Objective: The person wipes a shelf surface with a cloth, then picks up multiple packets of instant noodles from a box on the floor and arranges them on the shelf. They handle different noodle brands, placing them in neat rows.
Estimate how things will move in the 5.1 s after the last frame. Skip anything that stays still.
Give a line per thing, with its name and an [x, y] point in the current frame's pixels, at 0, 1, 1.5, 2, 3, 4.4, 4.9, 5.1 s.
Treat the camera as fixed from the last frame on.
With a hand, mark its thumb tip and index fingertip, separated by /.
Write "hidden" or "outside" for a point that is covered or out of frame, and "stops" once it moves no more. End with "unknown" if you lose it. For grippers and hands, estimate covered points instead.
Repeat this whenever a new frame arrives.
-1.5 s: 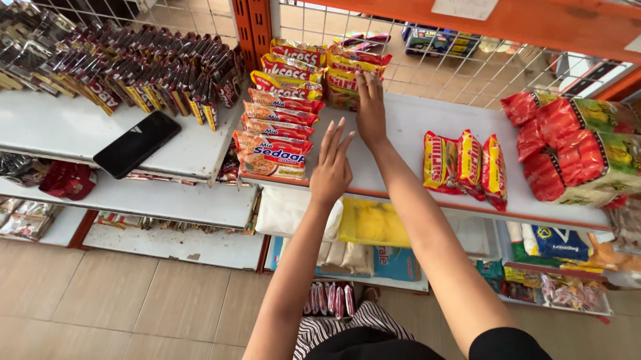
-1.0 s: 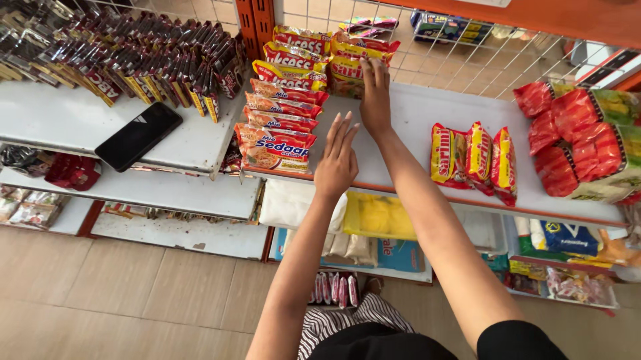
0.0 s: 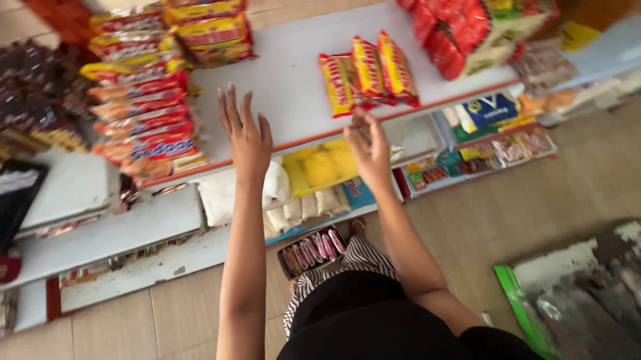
yellow Sarimi noodle packet: [398, 68] [419, 70] [297, 110] [291, 167] [307, 167] [260, 102] [234, 72] [217, 64]
left hand: [262, 117]/[251, 94] [363, 139]/[352, 103] [313, 157]/[282, 133] [254, 183]/[252, 164] [259, 160]/[269, 150] [231, 118]/[212, 97] [234, 122]/[217, 97] [236, 123]/[220, 98]
right hand: [348, 132]/[358, 113] [429, 81]/[436, 67] [311, 147]/[310, 122] [322, 144]/[321, 123] [341, 149]/[341, 148] [268, 112]/[253, 83] [256, 79]/[224, 52] [241, 70]/[208, 42]

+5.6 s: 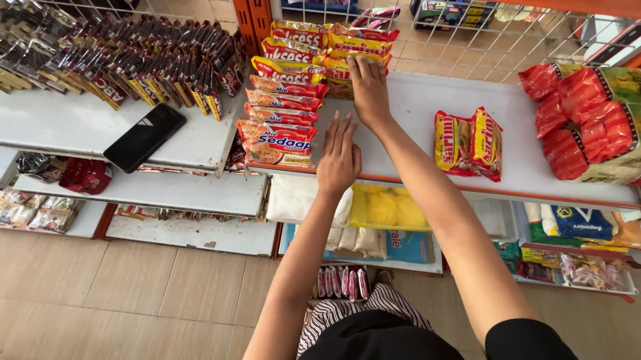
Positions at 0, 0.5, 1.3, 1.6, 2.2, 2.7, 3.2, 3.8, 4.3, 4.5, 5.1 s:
yellow Sarimi noodle packet: [487, 143] [487, 143] [487, 143] [487, 143] [491, 149] [360, 168] [346, 228] [340, 252] [351, 252] [352, 254] [362, 238]
left hand: [351, 145]/[353, 123] [348, 142]/[345, 117] [357, 143]/[365, 128] [422, 165]/[433, 148] [435, 187]/[429, 157] [353, 185]/[341, 162] [333, 232]/[325, 206] [319, 254]/[319, 232] [314, 240]/[329, 235] [312, 244]/[329, 228] [310, 220]/[337, 211]
right hand: [360, 83]/[350, 56] [358, 86]/[347, 52] [461, 188]/[476, 170] [499, 176]/[554, 158] [486, 170]/[511, 154] [359, 224]/[371, 192] [381, 225]/[397, 199] [364, 250]/[368, 227] [389, 247]/[381, 232] [397, 244]/[383, 234] [415, 235]/[401, 227]

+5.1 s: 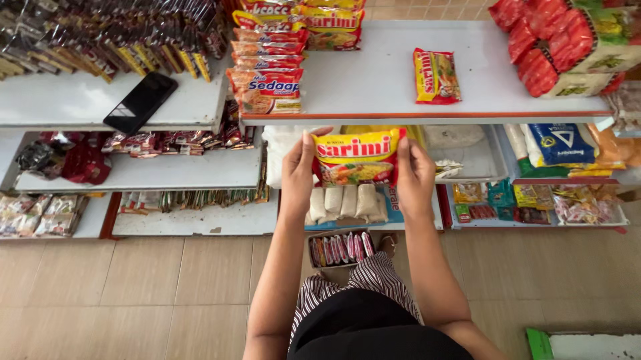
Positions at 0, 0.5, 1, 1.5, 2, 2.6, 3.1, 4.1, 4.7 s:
yellow Sarimi noodle packet: [357, 157] [362, 129] [347, 57] [328, 33] [335, 39] stops
yellow Sarimi noodle packet: [437, 77] [437, 77] [437, 77] [437, 77] [437, 77] [432, 76] [411, 89] [376, 87] [334, 51]
left hand: [306, 136]/[330, 131] [328, 103]/[348, 100] [333, 84]/[331, 56] [332, 87]/[331, 57] [335, 87]/[333, 59] [335, 88]/[336, 67] [362, 113]/[352, 98] [327, 74]/[317, 53] [343, 83]/[336, 61]
right hand: [404, 141]/[391, 140] [364, 146]/[368, 104] [354, 69]/[355, 40] [342, 40]/[331, 14] [348, 65]/[361, 33] [425, 84]/[456, 69] [403, 107]/[436, 91] [382, 101]/[394, 93] [346, 65]/[360, 46]

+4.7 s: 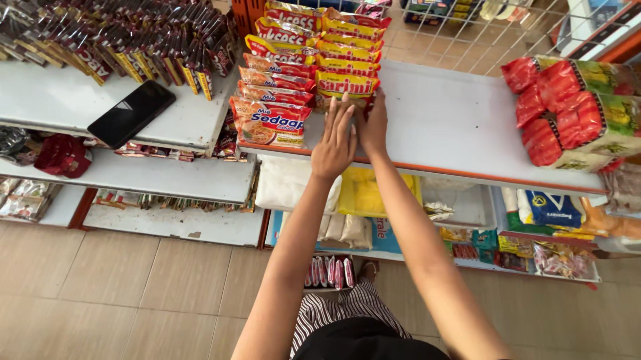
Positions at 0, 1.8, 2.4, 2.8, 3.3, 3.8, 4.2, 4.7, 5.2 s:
purple Indomie noodle packet: hidden hidden [349, 274] [349, 274] [342, 274] [363, 272] [404, 259] [369, 219] [365, 185]
purple Indomie noodle packet: hidden hidden [339, 275] [339, 275] [337, 272] [353, 273] [380, 262] [348, 219] [336, 191]
purple Indomie noodle packet: hidden hidden [332, 273] [332, 273] [330, 270] [345, 278] [369, 269] [334, 224] [319, 195]
left hand: [352, 128]/[348, 106] [339, 211]/[331, 201] [340, 325]/[322, 313] [339, 323]/[325, 313] [335, 329]/[319, 320] [346, 304]/[324, 297] [359, 274]/[356, 259] [343, 234]/[330, 213] [334, 197]/[321, 182]
right hand: [356, 104]/[373, 87] [384, 213]/[384, 203] [368, 274]/[352, 258] [343, 276]/[326, 282] [347, 283]/[331, 278] [367, 289]/[358, 255] [412, 253]/[390, 230] [383, 208]/[377, 187] [375, 183]/[374, 172]

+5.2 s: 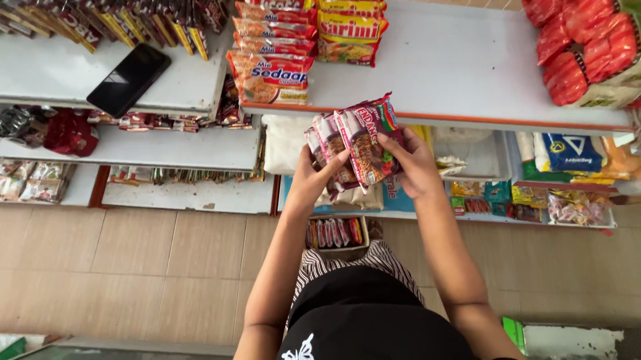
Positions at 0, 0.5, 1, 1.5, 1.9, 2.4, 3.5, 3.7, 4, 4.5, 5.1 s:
purple Indomie noodle packet: [373, 140] [403, 76] [341, 59] [341, 49] [343, 41] stops
purple Indomie noodle packet: [344, 150] [309, 129] [301, 137] [307, 140] [316, 137] [340, 140] [347, 65] [337, 67] [337, 63] [338, 63] [348, 58]
purple Indomie noodle packet: [325, 155] hidden hidden hidden hidden [311, 142] [279, 165] [273, 169] [283, 172] [301, 177] [319, 170]
left hand: [342, 155]/[328, 141] [305, 136]/[286, 114] [291, 146]/[277, 126] [295, 149]/[285, 132] [305, 145]/[294, 127] [330, 150]/[306, 126] [260, 164]/[253, 152] [255, 170]/[247, 158] [265, 170]/[258, 158] [270, 174]/[274, 163] [295, 176]/[295, 164]
right hand: [384, 138]/[382, 128] [401, 93]/[421, 59] [345, 75]/[344, 42] [348, 56]/[342, 24] [345, 57]/[362, 15] [364, 141]/[362, 119] [345, 83]/[351, 45] [336, 82]/[335, 46] [339, 76]/[339, 35] [334, 75]/[343, 38] [342, 173]/[353, 140]

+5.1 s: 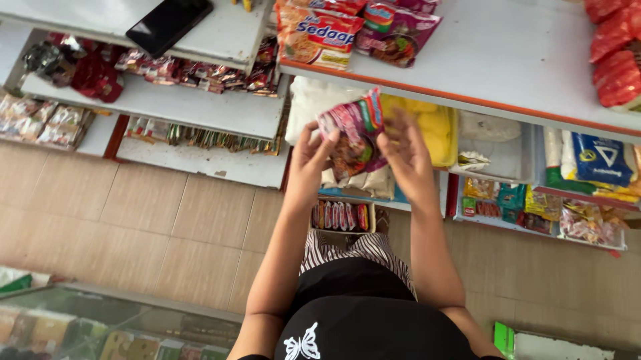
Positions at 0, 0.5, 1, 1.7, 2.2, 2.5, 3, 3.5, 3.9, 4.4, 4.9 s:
purple Indomie noodle packet: [353, 135] [395, 112] [380, 51] [386, 47] [383, 50] [383, 50] hidden hidden hidden hidden hidden
left hand: [332, 135]/[331, 124] [344, 144]/[337, 113] [338, 136]/[342, 113] [361, 138]/[368, 122] [356, 159]/[363, 147] [358, 170]/[356, 154] [381, 215]/[362, 188] [341, 265]/[323, 251] [353, 264]/[343, 247] [330, 233]/[327, 221] [336, 224]/[324, 214]
right hand: [380, 138]/[394, 107] [392, 120]/[420, 88] [377, 60]/[384, 25] [362, 54]/[376, 11] [361, 53]/[374, 14] [355, 125]/[366, 94] [421, 189]/[439, 161] [386, 231]/[388, 208] [359, 242]/[359, 223] [351, 225]/[354, 210] [341, 225]/[354, 208]

